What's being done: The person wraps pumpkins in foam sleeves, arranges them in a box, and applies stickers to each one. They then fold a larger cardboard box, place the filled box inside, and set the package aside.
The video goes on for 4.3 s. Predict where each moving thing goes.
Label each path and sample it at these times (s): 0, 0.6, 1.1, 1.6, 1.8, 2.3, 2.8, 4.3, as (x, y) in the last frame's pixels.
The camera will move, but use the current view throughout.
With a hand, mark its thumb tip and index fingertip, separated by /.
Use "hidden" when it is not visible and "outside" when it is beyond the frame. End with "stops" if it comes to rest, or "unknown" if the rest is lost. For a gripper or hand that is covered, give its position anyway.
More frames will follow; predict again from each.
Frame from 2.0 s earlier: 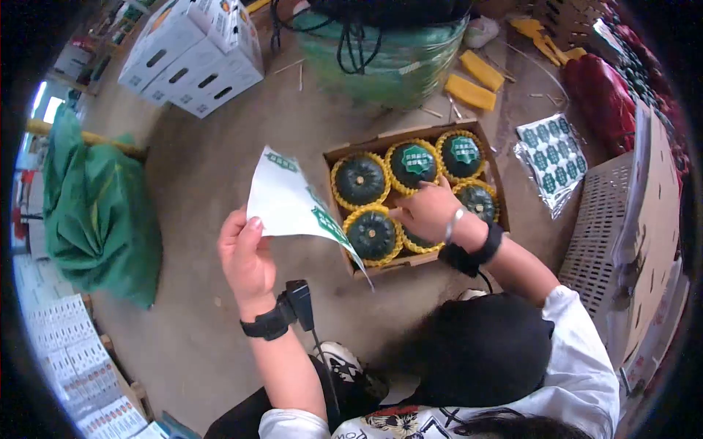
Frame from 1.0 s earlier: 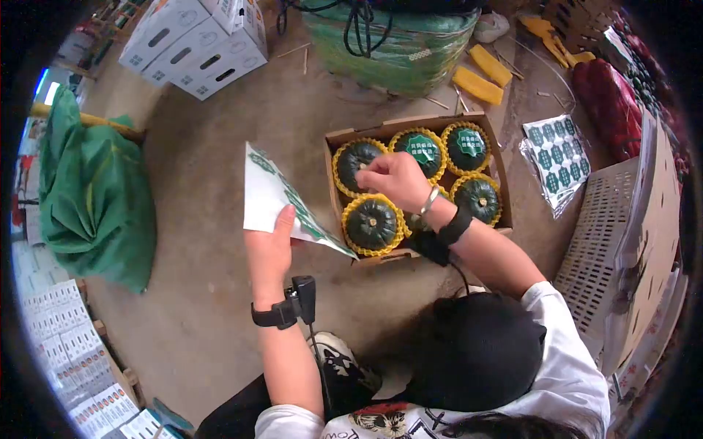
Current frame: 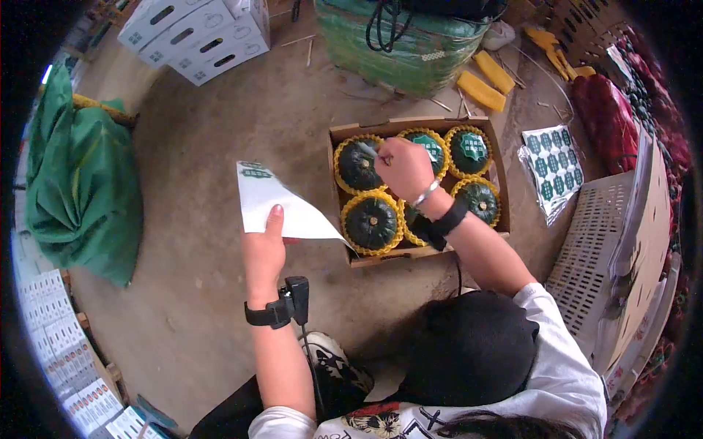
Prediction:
white backing sheet with green stickers: (280, 209) (272, 202) (287, 206) (241, 195) (258, 215) (257, 201) (284, 220) (301, 199)
green sticker: hidden hidden hidden (363, 211) (366, 215) (367, 219) hidden (376, 222)
green sticker: hidden hidden hidden hidden (302, 245) (305, 207) (338, 203) (428, 208)
left hand: (277, 204)/(276, 198) (264, 199)/(260, 187) (275, 234)/(273, 199) (218, 223)/(210, 199) (232, 219)/(221, 199) (213, 207)/(209, 193) (321, 209)/(316, 194) (342, 231)/(331, 197)
right hand: (378, 159)/(382, 157) (362, 183)/(341, 163) (320, 229)/(321, 218) (372, 231)/(372, 225) (369, 245)/(375, 237) (378, 255)/(362, 230) (366, 224)/(356, 194) (428, 233)/(420, 209)

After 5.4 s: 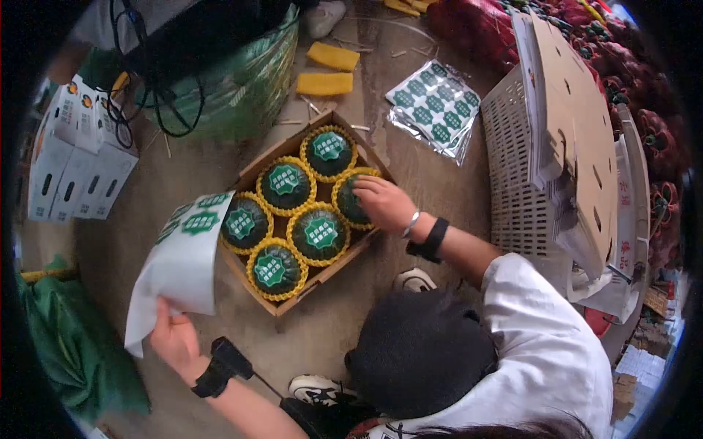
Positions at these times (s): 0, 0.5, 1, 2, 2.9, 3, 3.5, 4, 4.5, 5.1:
white backing sheet with green stickers: (179, 263) (148, 264) (165, 257) stops
printed cardboard box lid: (573, 137) (573, 137) (594, 109) (604, 168) (672, 208) (650, 218) (614, 287) (604, 280) (579, 314) (503, 310)
left hand: (155, 306)/(151, 290) (188, 307)/(180, 305) (160, 242)/(147, 233) (118, 380)/(101, 299) unknown
right hand: (360, 213)/(357, 190) (398, 231)/(386, 210) (591, 233)/(605, 218) (568, 335)/(582, 296) unknown

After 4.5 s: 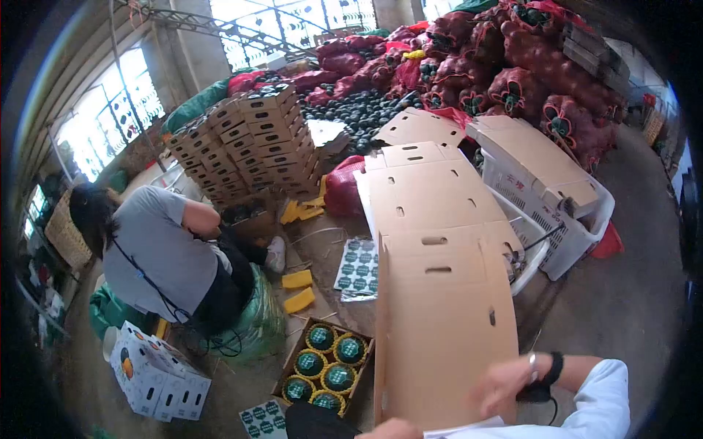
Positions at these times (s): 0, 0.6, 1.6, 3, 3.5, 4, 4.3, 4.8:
printed cardboard box lid: (442, 329) (424, 354) (413, 380) (304, 383) (319, 371) (326, 377) stops
left hand: outside (356, 308)/(364, 294) outside (271, 415)/(281, 413) (302, 414)/(302, 419) (296, 407)/(292, 414) (298, 406)/(295, 415) (296, 406)/(297, 417)
right hand: (487, 410)/(475, 396) (451, 277)/(444, 267) (444, 306)/(442, 292) (331, 349)/(331, 354) (333, 329)/(329, 311) (350, 348)/(347, 348) (355, 345)/(353, 345) (347, 341)/(350, 335)

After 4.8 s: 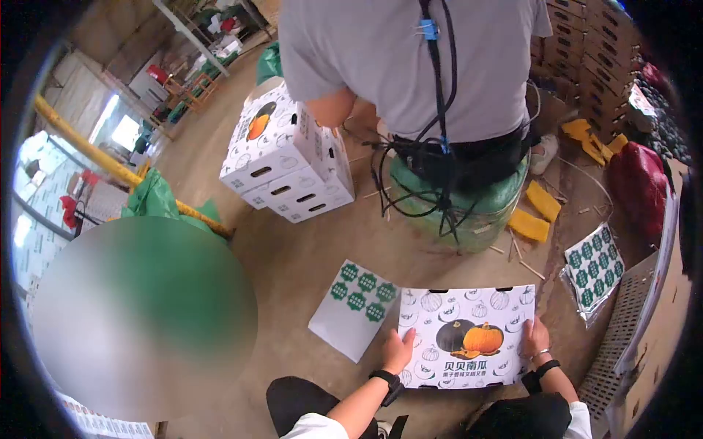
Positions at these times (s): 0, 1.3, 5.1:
printed cardboard box lid: (466, 337) (481, 330) (489, 339)
left hand: (415, 330)/(400, 336) (407, 329)/(397, 327) (402, 324)/(409, 323)
right hand: (527, 323)/(531, 318) (532, 322)/(530, 321) (644, 362)/(662, 342)

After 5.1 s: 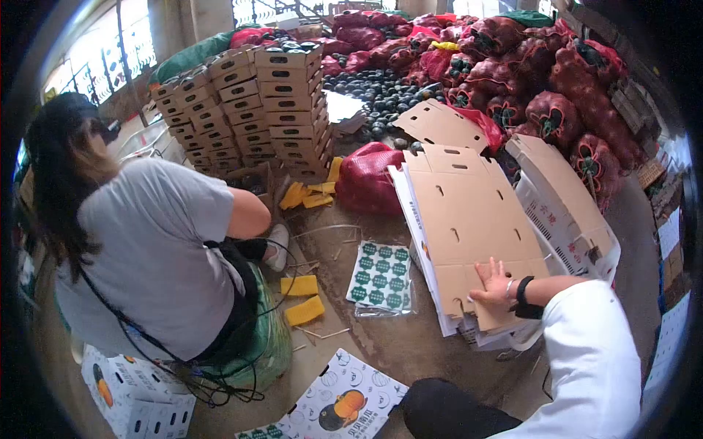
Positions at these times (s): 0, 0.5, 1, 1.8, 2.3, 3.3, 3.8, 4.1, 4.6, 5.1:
brown cardboard box of bare pumpkins: (250, 184) (250, 184) (250, 184) (250, 184) (248, 189) (302, 172) (372, 143) (441, 165) (483, 248) (490, 249)
bunch of yellow foam sleeves: (305, 196) (305, 196) (305, 196) (305, 196) (305, 196) (305, 196) (305, 196) (305, 196) (305, 196) (322, 186)
left hand: outside/(301, 438) outside (338, 390)/(342, 402) (258, 163)/(262, 164) (248, 203)/(251, 207) (287, 195)/(289, 198) (342, 167)/(347, 174) (406, 169)/(408, 176) (306, 189)/(300, 180) (320, 183)/(324, 180)
right hand: (473, 297)/(479, 264) (512, 372)/(506, 353) (580, 358)/(576, 364) (440, 195)/(455, 187) (440, 207)/(454, 188) (375, 169)/(374, 182) (437, 145)/(438, 174) (485, 229)/(492, 236) (520, 256)/(525, 260) (527, 255)/(528, 260)

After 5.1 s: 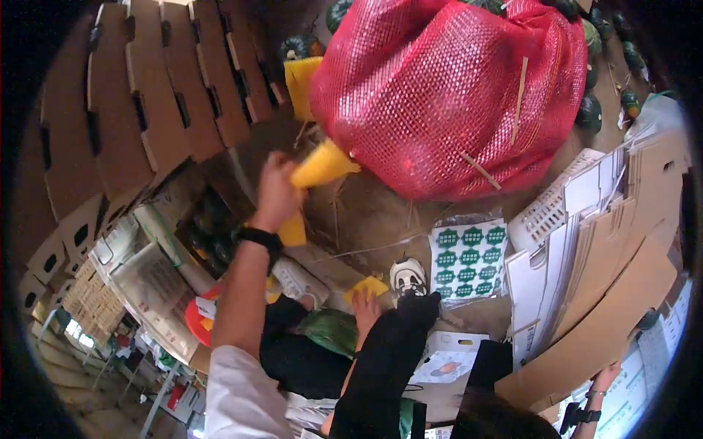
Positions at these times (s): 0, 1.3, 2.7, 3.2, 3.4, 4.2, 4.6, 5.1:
brown cardboard box of bare pumpkins: (593, 335) (594, 326) outside (453, 404) (454, 397) (450, 411) stops
bunch of yellow foam sleeves: (308, 181) (497, 408) outside (436, 408) (435, 404) (453, 407) stops
yellow foam net sleeve: hidden hidden hidden hidden hidden (420, 400) (446, 430) (442, 426)
left hand: (298, 181)/(300, 163) (490, 400)/(487, 386) outside (433, 403)/(428, 400) (430, 398)/(424, 396) (430, 402)/(425, 397) (445, 432)/(435, 432) (439, 426)/(435, 423)
right hand: (610, 355)/(610, 350) (605, 326)/(604, 326) (510, 415)/(512, 412) (482, 380)/(483, 380) (480, 371)/(482, 371) (470, 409)/(469, 402) (444, 430)/(439, 431) (444, 429)/(442, 428)

